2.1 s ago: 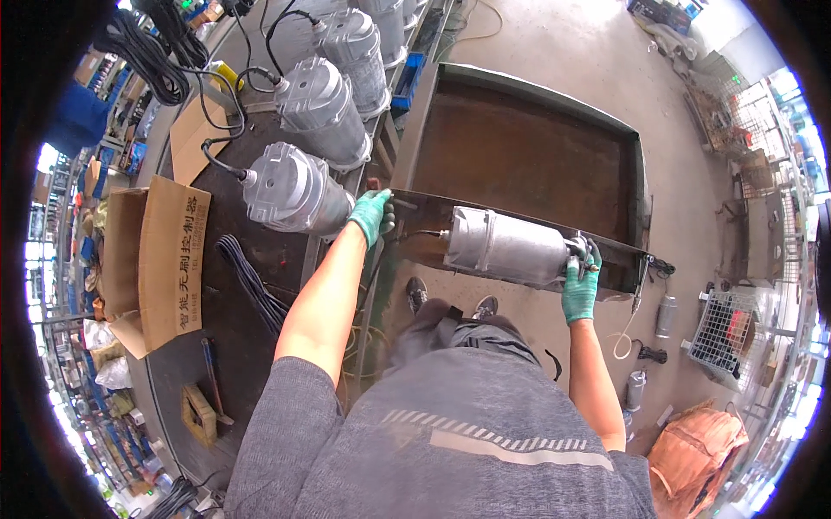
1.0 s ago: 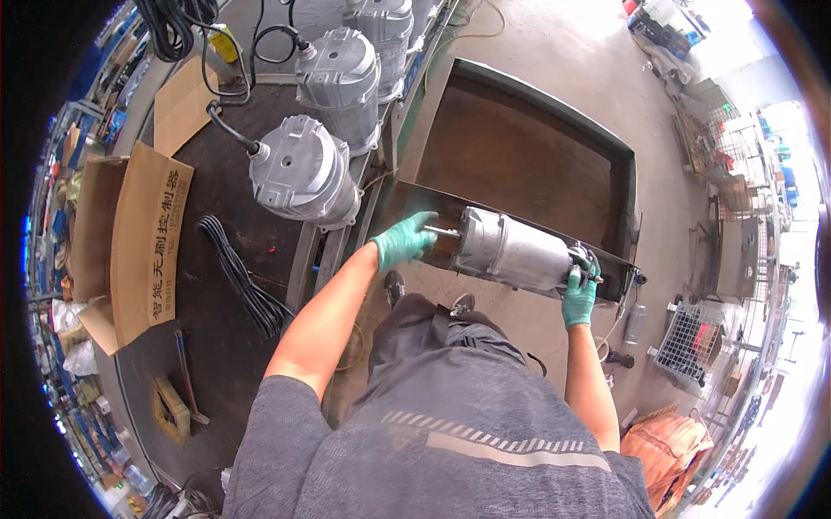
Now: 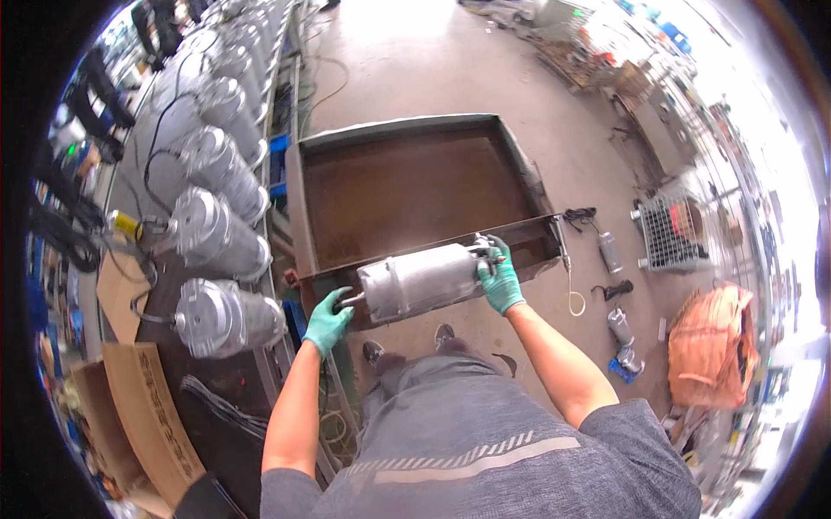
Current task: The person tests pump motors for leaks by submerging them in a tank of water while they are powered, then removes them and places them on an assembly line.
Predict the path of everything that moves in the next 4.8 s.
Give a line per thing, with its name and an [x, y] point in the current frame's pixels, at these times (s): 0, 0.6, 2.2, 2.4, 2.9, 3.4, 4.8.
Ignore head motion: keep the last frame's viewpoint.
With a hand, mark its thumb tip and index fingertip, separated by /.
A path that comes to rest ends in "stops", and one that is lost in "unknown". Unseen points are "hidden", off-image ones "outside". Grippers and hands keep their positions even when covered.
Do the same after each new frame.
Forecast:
silver pump motor with black cable: [421, 282] [409, 282] [401, 281] [400, 281] [395, 284] [400, 284] [425, 285]
metal air nozzle with short hose: [561, 239] [561, 239] [561, 239] [561, 239] [561, 239] [556, 234] [501, 265]
left hand: [343, 304]/[343, 289] [334, 301]/[338, 289] [327, 290]/[332, 312] [333, 302]/[335, 306] [332, 310]/[330, 294] [307, 326]/[290, 306] [306, 301]/[314, 307]
right hand: [477, 263]/[485, 237] [479, 250]/[479, 236] [474, 254]/[477, 236] [468, 266]/[473, 242] [466, 265]/[472, 240] [548, 255]/[554, 244] [485, 273]/[486, 237]

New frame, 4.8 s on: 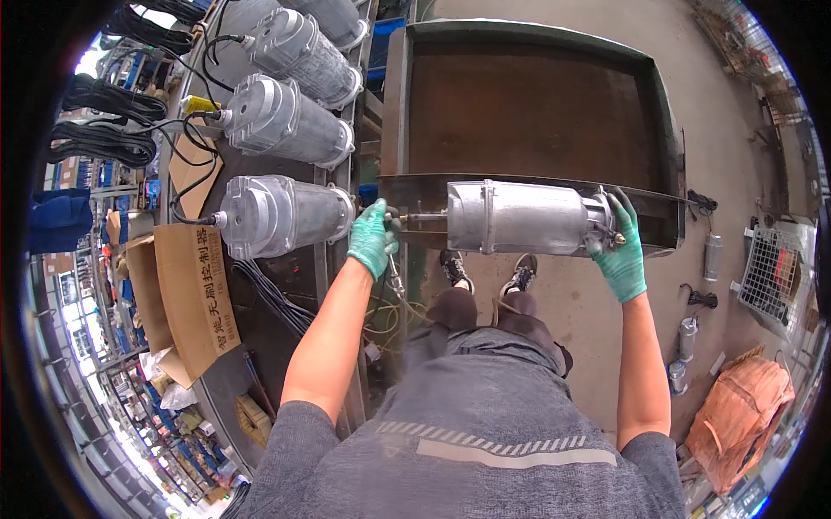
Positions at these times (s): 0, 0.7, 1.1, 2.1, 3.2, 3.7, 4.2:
metal air nozzle with short hose: [613, 236] [617, 236] [617, 237] [613, 235] [657, 274] [618, 239] [615, 241]
left hand: [381, 201]/[389, 210] [400, 204]/[405, 215] [400, 205]/[406, 216] [397, 201]/[402, 213] [532, 231]/[529, 186] [530, 249]/[530, 189] [529, 249]/[531, 191]
right hand: [592, 237]/[609, 197] [599, 220]/[596, 199] [599, 219]/[592, 203] [595, 219]/[590, 203] [642, 275]/[651, 236] [610, 239]/[618, 231] [604, 245]/[614, 236]

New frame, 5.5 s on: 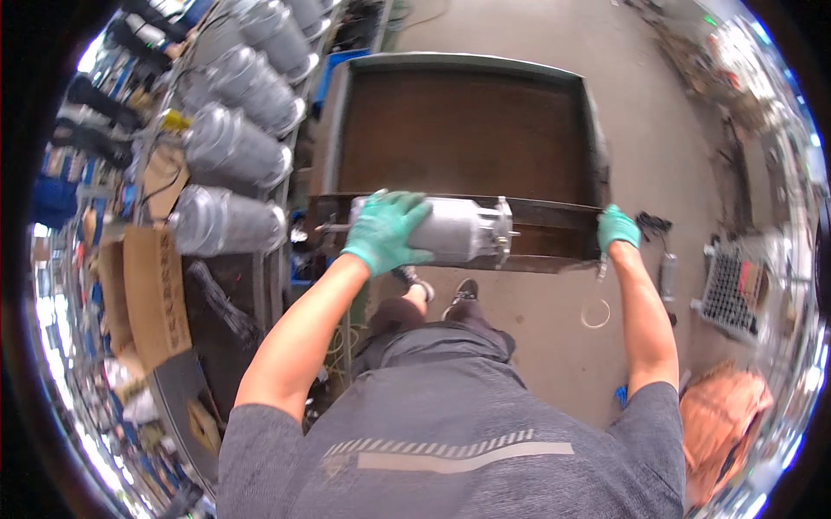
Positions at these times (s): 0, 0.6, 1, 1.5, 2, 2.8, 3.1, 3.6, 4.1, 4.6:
silver pump motor with black cable: [432, 230] [424, 233] [426, 232] [438, 197] [469, 158] [450, 165] stops
metal air nozzle with short hose: [604, 257] [589, 231] [607, 223] stops
left hand: [424, 256]/[425, 203] [310, 244]/[300, 240] [323, 296]/[319, 302] [285, 191]/[301, 198] [368, 154]/[364, 158] [371, 175]/[365, 183] stops
right hand: [603, 217]/[609, 217] [569, 221]/[575, 204] [496, 243]/[484, 234] [541, 188]/[529, 184] [519, 130]/[510, 131] [507, 160]/[505, 154] [515, 164]/[515, 158] [513, 162]/[513, 154] [513, 158]/[511, 153] [521, 154]/[521, 148]

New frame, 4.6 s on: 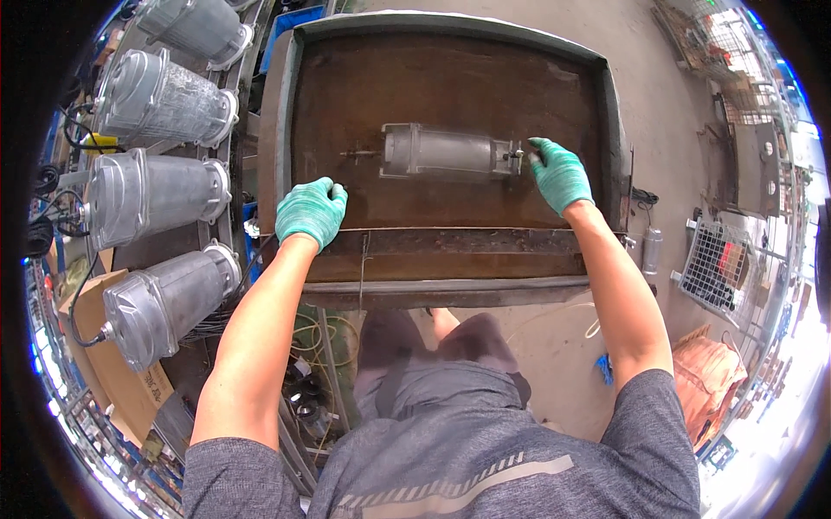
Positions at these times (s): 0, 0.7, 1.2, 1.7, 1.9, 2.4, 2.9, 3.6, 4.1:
silver pump motor with black cable: [447, 153] [439, 154] [419, 152] [396, 147] [395, 147] [400, 149] [406, 153] [419, 154] [425, 156]
left hand: [336, 185]/[328, 197] [331, 185]/[318, 195] [321, 187]/[308, 195] [308, 186]/[295, 197] [306, 187]/[294, 196] [309, 188]/[297, 198] [314, 188]/[303, 198] [321, 188]/[310, 197] [322, 189]/[311, 199]
right hand: [536, 154]/[535, 144] [598, 175]/[598, 189] [595, 175]/[590, 191] stops

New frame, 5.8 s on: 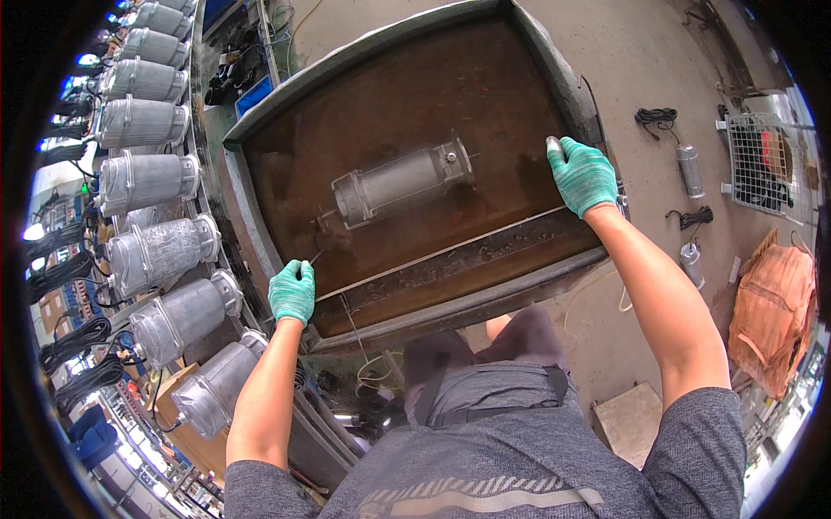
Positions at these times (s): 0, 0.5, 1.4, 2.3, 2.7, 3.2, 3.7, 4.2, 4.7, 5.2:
silver pump motor with black cable: [400, 180] [400, 181] [397, 183] [385, 186] stops
left hand: [305, 262]/[302, 272] [305, 262]/[302, 271] [310, 259]/[308, 270] [315, 254]/[317, 264] stops
right hand: [552, 139]/[562, 154] [551, 139]/[562, 156] [558, 136]/[570, 148] [466, 146]/[489, 142] [464, 146]/[488, 149] [469, 143]/[490, 146] [475, 144]/[489, 145] [482, 148]/[490, 147] [477, 146]/[489, 147] [475, 146]/[490, 146]

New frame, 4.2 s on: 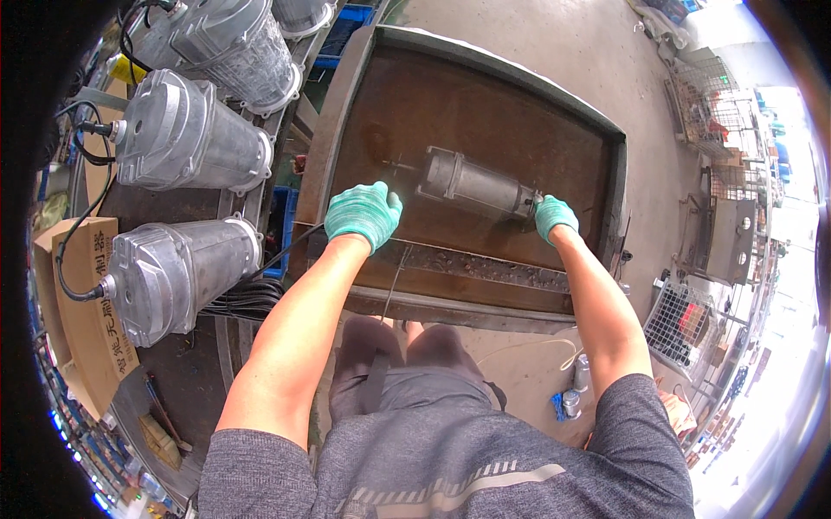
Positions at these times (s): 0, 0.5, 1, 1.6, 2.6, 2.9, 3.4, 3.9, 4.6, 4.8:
silver pump motor with black cable: [478, 184] [478, 184] [479, 184] [484, 188] [573, 258] [536, 318] [464, 321] [450, 295] stops
left hand: [390, 194]/[378, 200] [392, 193]/[377, 200] [393, 193]/[378, 199] [391, 186]/[376, 188] [324, 182]/[323, 195] [250, 238]/[261, 253] [227, 305]/[235, 310] [305, 318]/[292, 293] [289, 356]/[258, 303] [319, 291]/[304, 259]
right hand: [542, 207]/[543, 209] [540, 204]/[543, 209] [539, 203]/[542, 209] [547, 194]/[551, 201] [705, 256]/[695, 237] [661, 300]/[653, 277] [555, 302]/[549, 297] [536, 306]/[524, 301] [542, 303]/[531, 303] [542, 303]/[531, 303]

